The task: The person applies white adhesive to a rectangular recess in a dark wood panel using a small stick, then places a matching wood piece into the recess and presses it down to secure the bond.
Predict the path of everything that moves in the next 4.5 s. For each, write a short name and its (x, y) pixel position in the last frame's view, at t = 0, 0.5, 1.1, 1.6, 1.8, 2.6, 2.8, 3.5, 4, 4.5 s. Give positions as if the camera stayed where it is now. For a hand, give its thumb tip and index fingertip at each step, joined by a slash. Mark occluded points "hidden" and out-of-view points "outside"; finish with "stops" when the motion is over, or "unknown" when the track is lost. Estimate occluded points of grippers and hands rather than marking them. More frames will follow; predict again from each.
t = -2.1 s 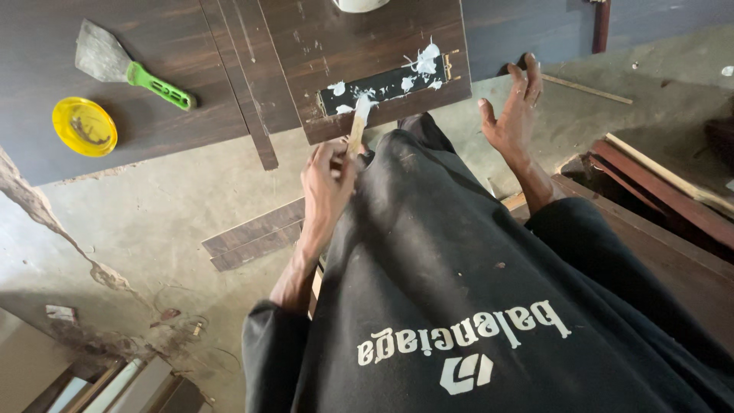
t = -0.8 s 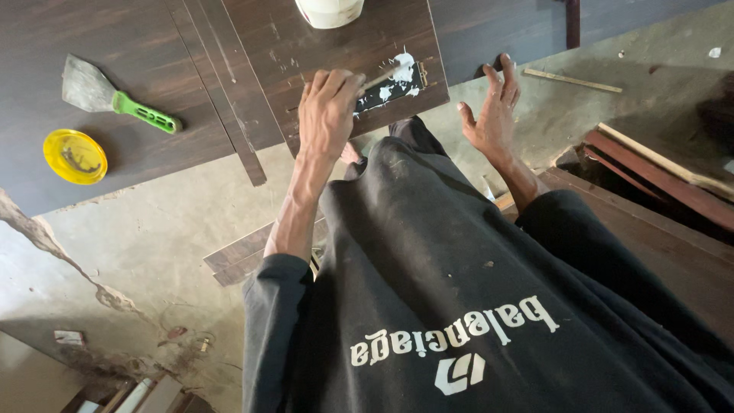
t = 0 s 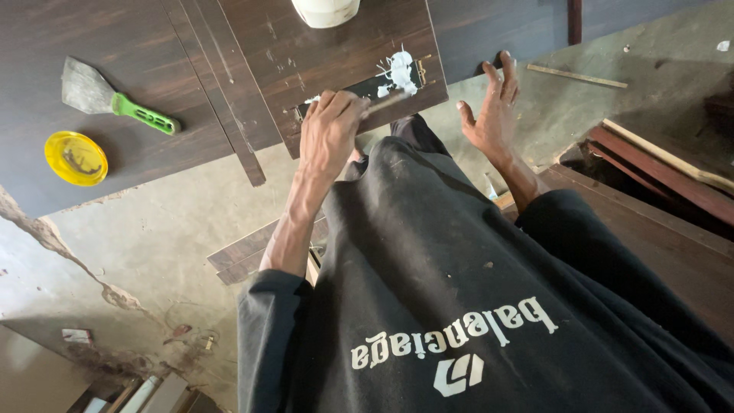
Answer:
flat wooden glue stick: (376, 107) (410, 98) (449, 68) (423, 57) (412, 57) (415, 49) (417, 40) (387, 96) (439, 94) (359, 125)
left hand: (359, 110)/(363, 98) (404, 109)/(397, 97) (333, 101)/(326, 88) (328, 52)/(279, 21) (330, 44)/(291, 12) (286, 126)/(268, 115) (278, 135)/(258, 125) (276, 135)/(257, 123) (268, 140)/(255, 126) (266, 142)/(256, 126)
right hand: (460, 106)/(487, 67) (432, 126)/(437, 98) (445, 84)/(446, 61) (434, 71)/(435, 58) (426, 67)/(427, 53) (427, 63)/(429, 42) (426, 52)/(424, 33) (403, 99)/(397, 85) (444, 110)/(449, 94) (376, 137)/(375, 121)

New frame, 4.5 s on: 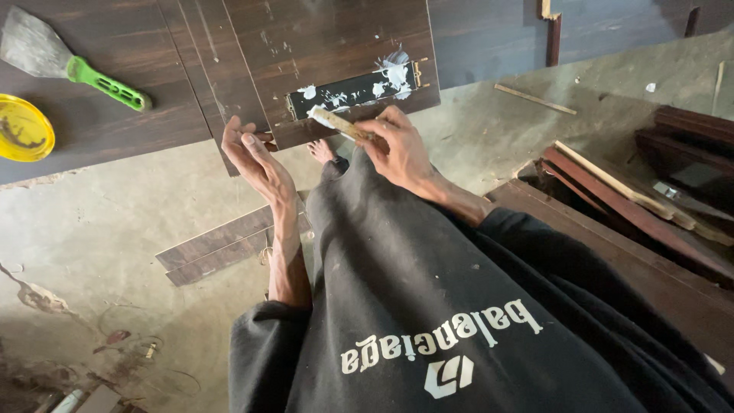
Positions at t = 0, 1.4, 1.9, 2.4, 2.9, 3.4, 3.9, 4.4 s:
flat wooden glue stick: (346, 128) (377, 82) (348, 87) (350, 100) (421, 81) (442, 80) (363, 101) (464, 86)
left hand: (248, 138)/(236, 120) (262, 131)/(253, 120) (260, 133)/(252, 122) stops
right hand: (363, 141)/(363, 125) (386, 86)/(383, 85) (362, 93)/(357, 92) (360, 104)/(356, 100) (431, 81)/(423, 85) (456, 83)/(446, 89) (377, 104)/(372, 101) (476, 92)/(472, 93)

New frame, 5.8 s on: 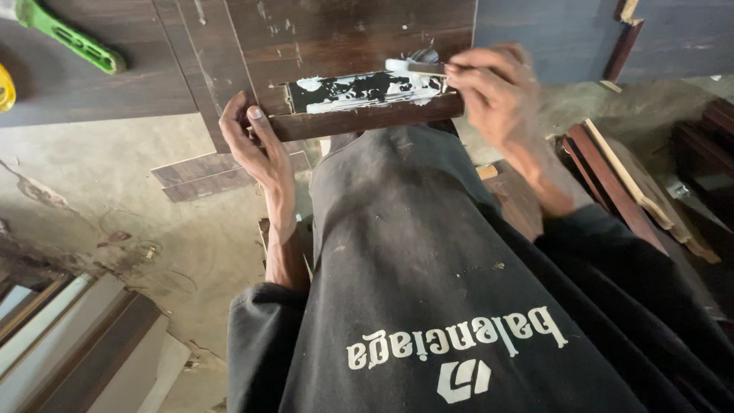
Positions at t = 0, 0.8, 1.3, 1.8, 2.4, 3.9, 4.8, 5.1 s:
flat wooden glue stick: (442, 69) (402, 91) (397, 85) (452, 86) (352, 85) (436, 79) (355, 85) (413, 96)
right hand: (447, 76)/(452, 78) (414, 101)/(415, 101) (404, 94)/(403, 94) (460, 91)/(459, 94) (373, 92)/(363, 90) (444, 83)/(444, 79) (369, 101)/(372, 98) (418, 107)/(414, 104)

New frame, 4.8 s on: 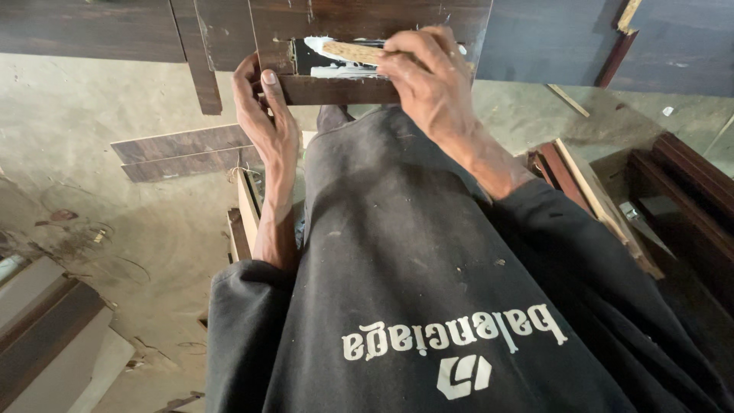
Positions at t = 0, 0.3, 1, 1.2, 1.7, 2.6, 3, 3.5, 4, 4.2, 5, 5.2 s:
flat wooden glue stick: (376, 55) (438, 72) (452, 85) (393, 77) (485, 86) (384, 86) (497, 89) (480, 96) (480, 100) (479, 112) (507, 69) (505, 63)
left hand: (265, 74)/(258, 57) (266, 76)/(260, 59) (268, 77)/(267, 63) (266, 75)/(264, 62) (263, 76)/(262, 61) (259, 80)/(266, 64) (256, 85)/(266, 68) (243, 91)/(262, 73) (241, 96)/(261, 75) (245, 95)/(264, 77) (254, 97)/(257, 67) (254, 97)/(257, 69)
right hand: (388, 75)/(392, 71) (442, 85)/(438, 80) (451, 97)/(453, 95) (398, 96)/(399, 95) (493, 91)/(492, 92) (394, 93)/(394, 88) (503, 92)/(506, 93) (487, 99)/(486, 95) (486, 100)/(483, 96) (488, 116)/(486, 110) (505, 98)/(514, 81) (507, 84)/(515, 71)

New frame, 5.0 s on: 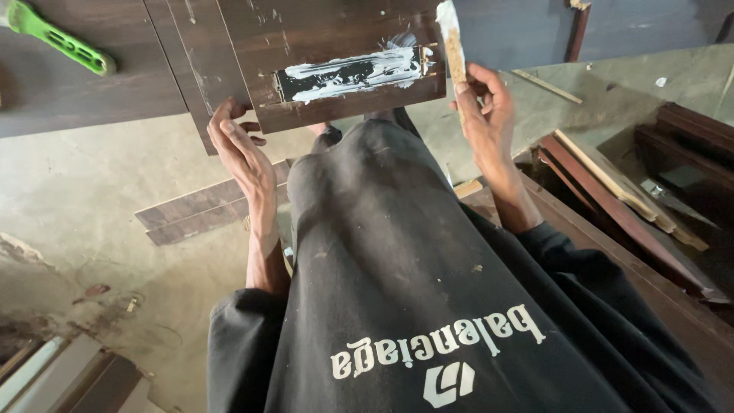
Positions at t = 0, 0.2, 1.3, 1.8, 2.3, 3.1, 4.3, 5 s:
flat wooden glue stick: (456, 63) (454, 58) (413, 51) (423, 40) (390, 46) (396, 50) (265, 119) (262, 114)
left hand: (226, 125)/(228, 99) (226, 125)/(228, 101) (229, 128)/(230, 105) (227, 125)/(230, 103) (228, 126)/(230, 103) (185, 158)/(192, 133) (217, 136)/(233, 133) (283, 116)/(271, 117)
right hand: (461, 89)/(466, 73) (460, 77)/(465, 64) (425, 73)/(429, 62) (430, 79)/(438, 62) (401, 79)/(408, 62) (411, 84)/(418, 65) (300, 134)/(290, 110) (345, 101)/(332, 93)

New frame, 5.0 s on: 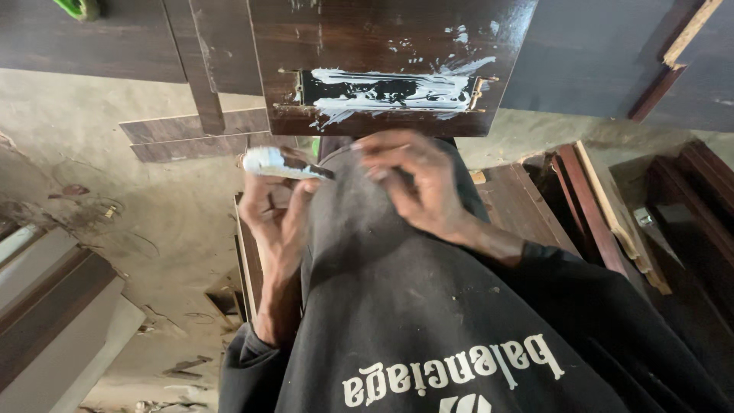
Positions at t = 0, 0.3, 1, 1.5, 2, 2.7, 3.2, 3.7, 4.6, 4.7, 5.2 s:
flat wooden glue stick: (287, 168) (261, 136) (283, 132) (307, 135) (390, 88) outside outside (312, 13) outside (357, 5) (365, 92)
white plastic glue jar: hidden hidden hidden hidden outside outside outside (420, 12) outside outside outside
left hand: (309, 174)/(296, 170) (288, 161)/(272, 167) (293, 158)/(274, 154) (307, 160)/(288, 151) (342, 149)/(309, 128) outside (278, 24)/(309, 8) (287, 42)/(299, 7) (238, 41)/(212, 8) (242, 49)/(225, 17) (294, 118)/(288, 102)
right hand: (382, 170)/(370, 165) (589, 83)/(585, 80) (558, 60)/(554, 78) (555, 62)/(547, 81) (576, 52)/(572, 68) (361, 29)/outside (346, 52)/outside (353, 69)/outside (416, 34)/outside (417, 30)/outside outside

